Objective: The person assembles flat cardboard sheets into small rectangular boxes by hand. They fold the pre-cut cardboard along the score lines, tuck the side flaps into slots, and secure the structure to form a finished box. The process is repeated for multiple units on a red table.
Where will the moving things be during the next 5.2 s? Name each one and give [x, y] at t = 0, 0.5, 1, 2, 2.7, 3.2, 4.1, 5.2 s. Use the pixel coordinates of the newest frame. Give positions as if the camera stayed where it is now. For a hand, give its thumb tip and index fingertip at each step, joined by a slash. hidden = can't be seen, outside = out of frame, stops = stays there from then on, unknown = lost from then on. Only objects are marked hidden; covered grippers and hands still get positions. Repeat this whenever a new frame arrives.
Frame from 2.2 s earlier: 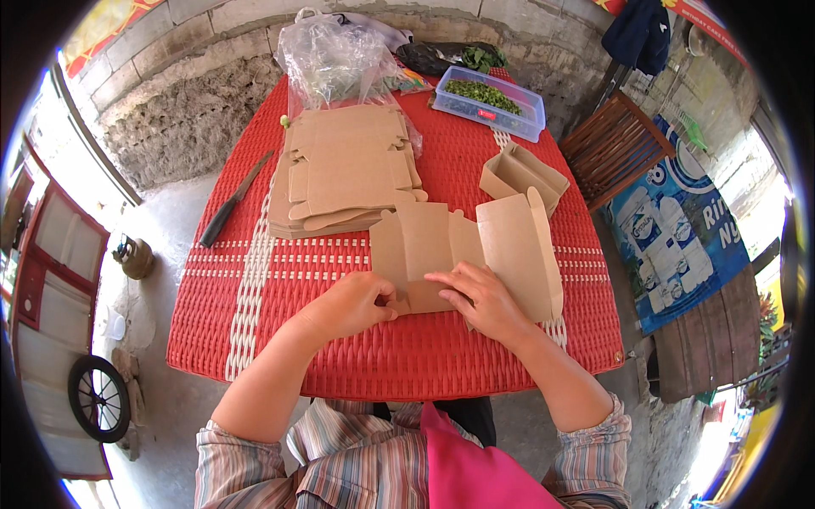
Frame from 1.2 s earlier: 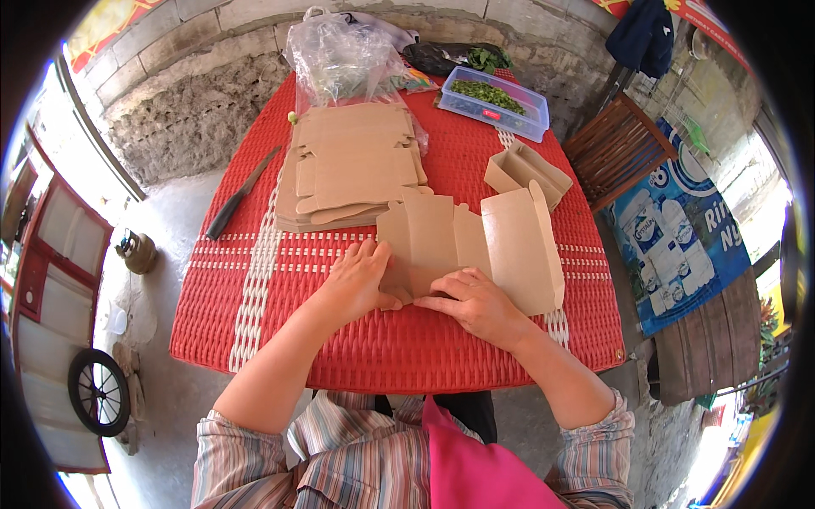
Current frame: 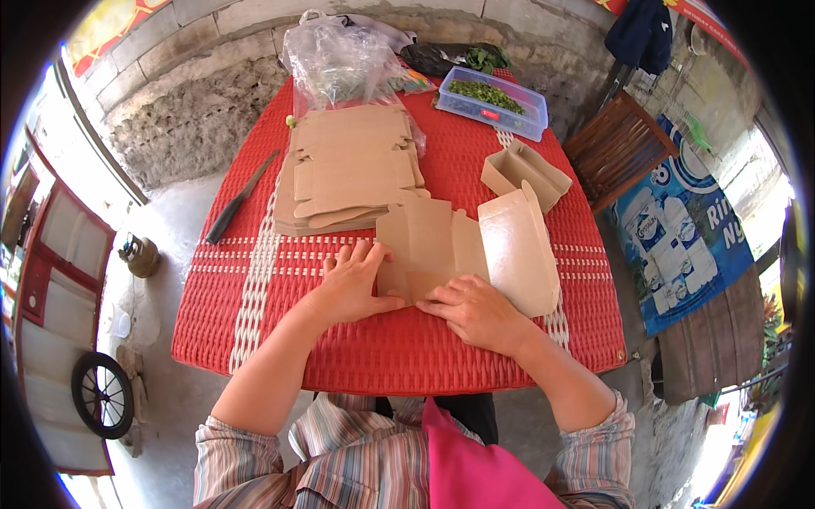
brown die-cut cardboard box blank: [466, 255] [467, 256] [471, 256] [440, 275] [437, 276] [438, 275] [438, 276] [419, 277]
left hand: [396, 310]/[384, 259] [407, 305]/[390, 255] [404, 291]/[397, 265] [400, 306]/[404, 297] [407, 316]/[407, 300] [425, 320]/[407, 299] [421, 319]/[408, 303] [442, 330]/[428, 321]
right hand: [446, 318]/[423, 304] [460, 317]/[443, 307] [481, 327]/[473, 289] [434, 349]/[440, 318] [449, 330]/[442, 309] [454, 341]/[440, 325] [477, 352]/[478, 326] [473, 333]/[472, 323]

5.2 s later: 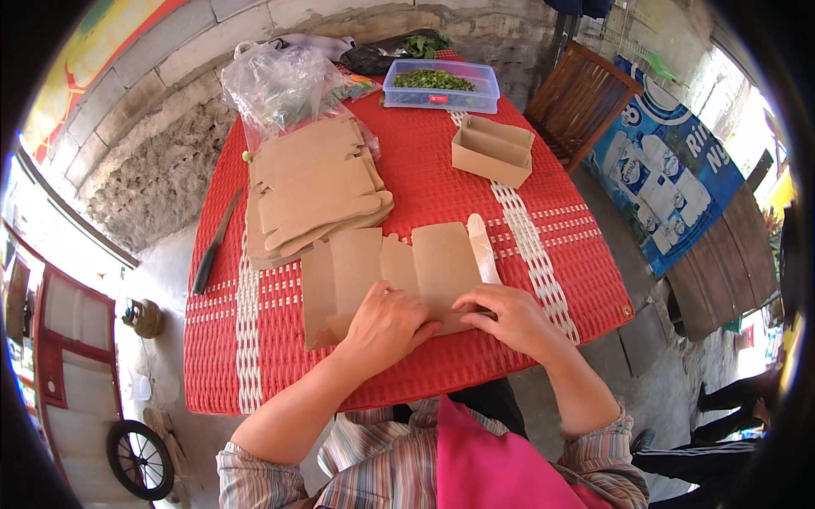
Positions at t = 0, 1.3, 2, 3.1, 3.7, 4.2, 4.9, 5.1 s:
brown die-cut cardboard box blank: [400, 280] [392, 279] [391, 282] [387, 282] [393, 283] [490, 278] [467, 293] [461, 276]
left hand: [435, 328]/[419, 321] [435, 324]/[414, 323] [437, 321]/[416, 321] [426, 325]/[405, 324] [433, 337]/[436, 331] [419, 327]/[443, 317] [389, 306]/[402, 280] [382, 276]/[397, 251]
right hand: [466, 324]/[463, 314] [459, 351]/[451, 307] [481, 343]/[467, 306] [497, 303]/[497, 292] [528, 279]/[518, 249] [546, 291]/[545, 287] [456, 367]/[428, 345] [460, 357]/[436, 337]

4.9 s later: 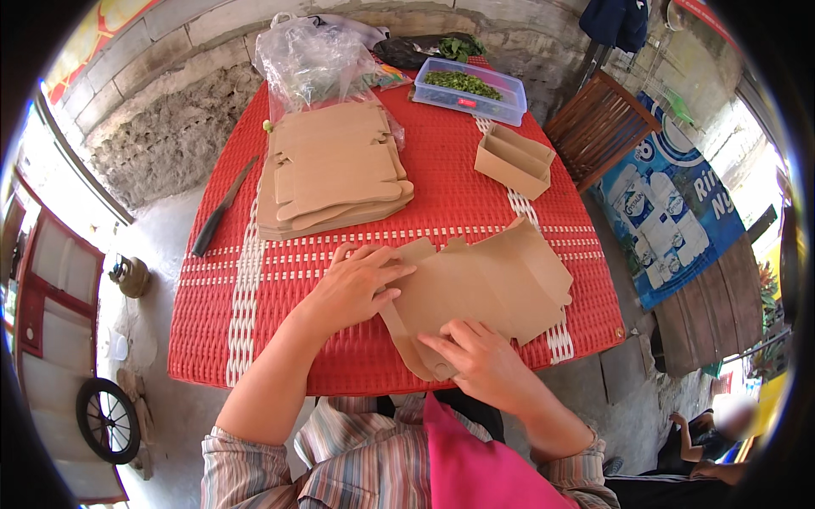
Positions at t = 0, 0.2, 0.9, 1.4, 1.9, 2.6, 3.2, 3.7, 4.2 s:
brown die-cut cardboard box blank: [474, 293] [470, 275] [469, 286] [467, 284] [465, 284] [467, 284] [437, 290] [395, 300] [385, 297]
left hand: [394, 295]/[410, 271] [391, 265]/[410, 242] [384, 349]/[387, 335] [386, 338]/[393, 319] [388, 373]/[403, 336] [392, 372]/[398, 338] [389, 365]/[385, 343] [350, 332]/[362, 324] [399, 373]/[399, 338]
right hand: [454, 364]/[429, 339] [459, 355]/[439, 332] [430, 336]/[423, 325] [431, 323]/[427, 310] [432, 362]/[419, 338] [459, 355]/[458, 333] [463, 382]/[462, 330] [461, 360]/[445, 337] [442, 345]/[435, 329]

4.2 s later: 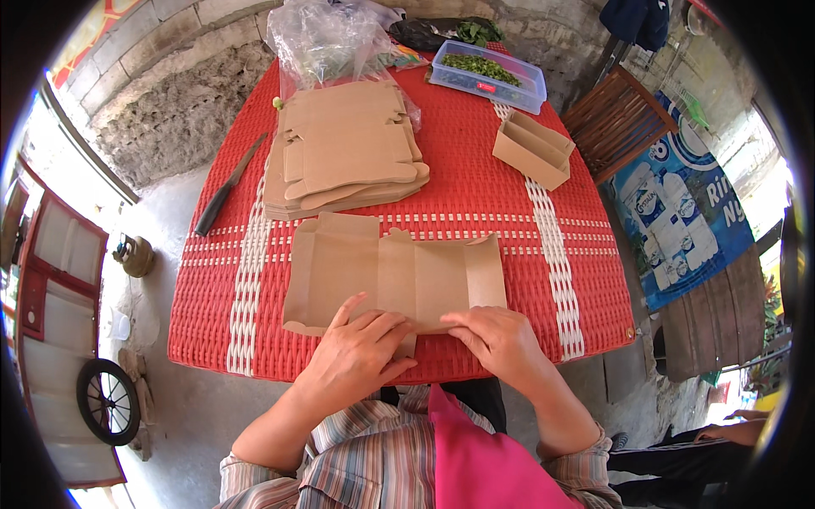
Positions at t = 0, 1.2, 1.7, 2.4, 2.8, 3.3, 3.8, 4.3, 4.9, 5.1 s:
brown die-cut cardboard box blank: [396, 282] [396, 284] [398, 278] [396, 279] [396, 277] [396, 276] [396, 275] [399, 274] [367, 286] [368, 284]
left hand: [407, 362]/[410, 327] [403, 355]/[418, 328] [375, 330]/[384, 325] [391, 325]/[393, 292] [386, 328]/[394, 289] [385, 331]/[380, 323] [386, 327]/[377, 300] [384, 325]/[375, 302] [348, 338]/[352, 311] [406, 348]/[425, 325]
right hand: [453, 335]/[447, 319] [464, 345]/[460, 328] [435, 351]/[431, 327] [419, 333]/[412, 317] [423, 348]/[409, 325] [415, 327]/[417, 319] [420, 344]/[404, 325] [437, 330]/[424, 322] [448, 387]/[444, 350] [442, 379]/[443, 346]

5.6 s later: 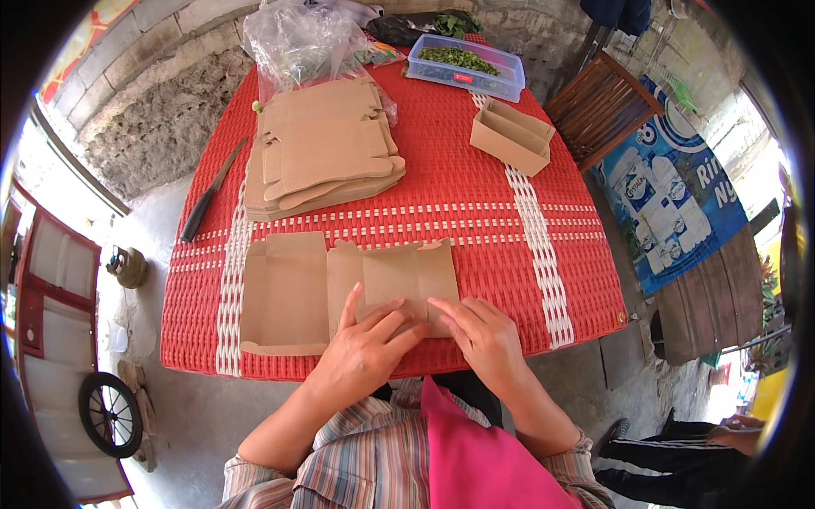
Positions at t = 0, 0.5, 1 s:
left hand: [404, 352]/[422, 330] [420, 373]/[439, 339] [420, 372]/[434, 335]
right hand: [448, 324]/[436, 301] [460, 350]/[453, 332] [456, 355]/[450, 329]

